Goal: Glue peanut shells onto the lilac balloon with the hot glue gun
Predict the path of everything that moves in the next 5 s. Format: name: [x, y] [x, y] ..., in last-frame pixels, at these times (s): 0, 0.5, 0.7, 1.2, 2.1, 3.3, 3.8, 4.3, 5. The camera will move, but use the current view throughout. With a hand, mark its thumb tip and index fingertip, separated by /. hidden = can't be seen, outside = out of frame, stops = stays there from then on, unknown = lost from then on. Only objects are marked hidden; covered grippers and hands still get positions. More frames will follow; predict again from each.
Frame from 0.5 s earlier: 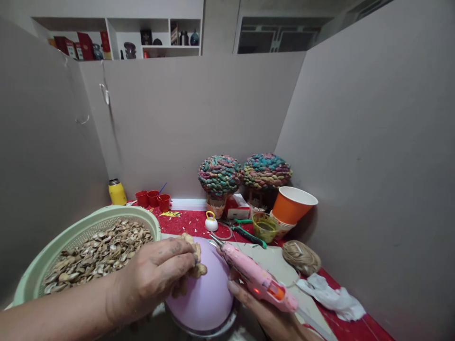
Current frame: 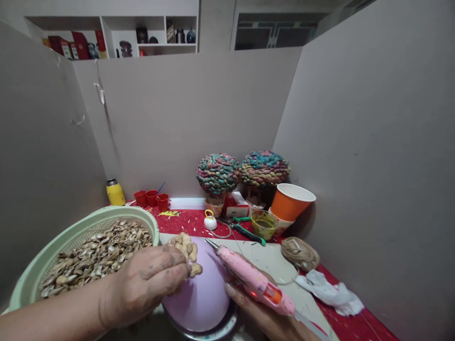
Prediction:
pink hot glue gun: [252, 281] [253, 280] [254, 283] [255, 284] [255, 284] hidden [254, 274] [287, 290] [271, 318]
lilac balloon with glued peanut shells: [196, 285] [198, 283] [198, 284] [198, 284] [198, 285] [191, 284] [200, 281] [194, 274] [194, 274]

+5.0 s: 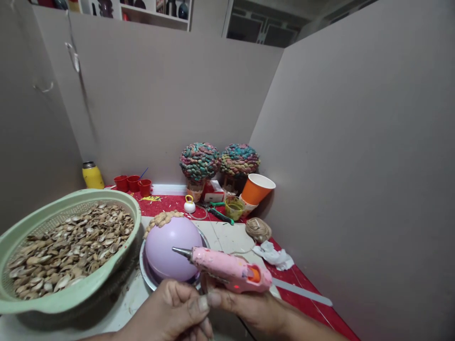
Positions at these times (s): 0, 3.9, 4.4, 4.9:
pink hot glue gun: [231, 270] [228, 235] [232, 231] [232, 235]
left hand: [211, 295]/[206, 340] [162, 229]/[159, 205] [162, 262]/[171, 207] [155, 256]/[163, 218]
right hand: [210, 295]/[218, 300] [208, 240]/[206, 246] [213, 232]/[205, 224] [213, 238]/[206, 234]

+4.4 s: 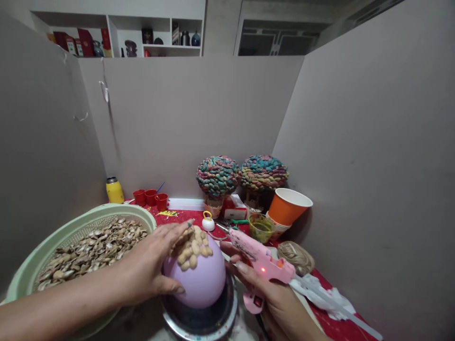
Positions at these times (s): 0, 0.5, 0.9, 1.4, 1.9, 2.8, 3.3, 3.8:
pink hot glue gun: [262, 260] [261, 265] [261, 265] [260, 267] [262, 272] [265, 277] [261, 275] [259, 277]
lilac balloon with glued peanut shells: [196, 268] [196, 281] [197, 285] [197, 283] [196, 283] [191, 276] stops
left hand: [179, 291]/[189, 225] [172, 283]/[180, 238] [170, 282]/[177, 272] [169, 280]/[171, 286] [167, 281]/[171, 281] outside outside [166, 335]/[178, 335]
right hand: [238, 259]/[227, 247] [237, 267]/[229, 260] [237, 267]/[228, 257] [237, 269]/[227, 262] [236, 274]/[228, 265] [235, 283]/[231, 273] [233, 281]/[230, 275] [232, 279]/[225, 269]

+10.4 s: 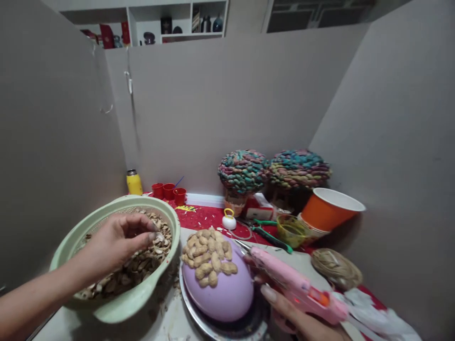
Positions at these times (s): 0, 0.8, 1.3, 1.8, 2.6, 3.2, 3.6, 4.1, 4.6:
pink hot glue gun: hidden [292, 286] [295, 287] [297, 289] [298, 290] [331, 305] [370, 323] outside outside
lilac balloon with glued peanut shells: [217, 278] [230, 280] [230, 277] [230, 276] [228, 277] [224, 279] stops
left hand: [157, 235]/[154, 237] [225, 284]/[239, 276] [221, 287]/[236, 280] [220, 260]/[227, 274] [214, 266]/[217, 277] unknown

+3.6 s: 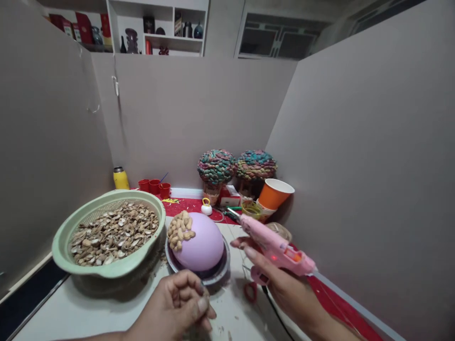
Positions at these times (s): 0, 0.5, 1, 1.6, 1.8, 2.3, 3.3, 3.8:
pink hot glue gun: [276, 248] [253, 282] [252, 296] [258, 291] [255, 294] [256, 290] [252, 286] [253, 292]
peanut shell piece: hidden [214, 290] [218, 309] [222, 313] [221, 309] [223, 309] [222, 304] [219, 305]
left hand: [210, 300]/[203, 298] [217, 298]/[212, 277] [219, 309]/[210, 283] [219, 307]/[220, 305] [215, 309]/[214, 310] [209, 296]/[209, 318] unknown
right hand: [242, 248]/[234, 240] [229, 290]/[221, 284] [224, 303]/[219, 299] [228, 303]/[220, 292] [227, 307]/[217, 297] [230, 300]/[222, 290] [226, 296]/[221, 287] [227, 302]/[221, 293]

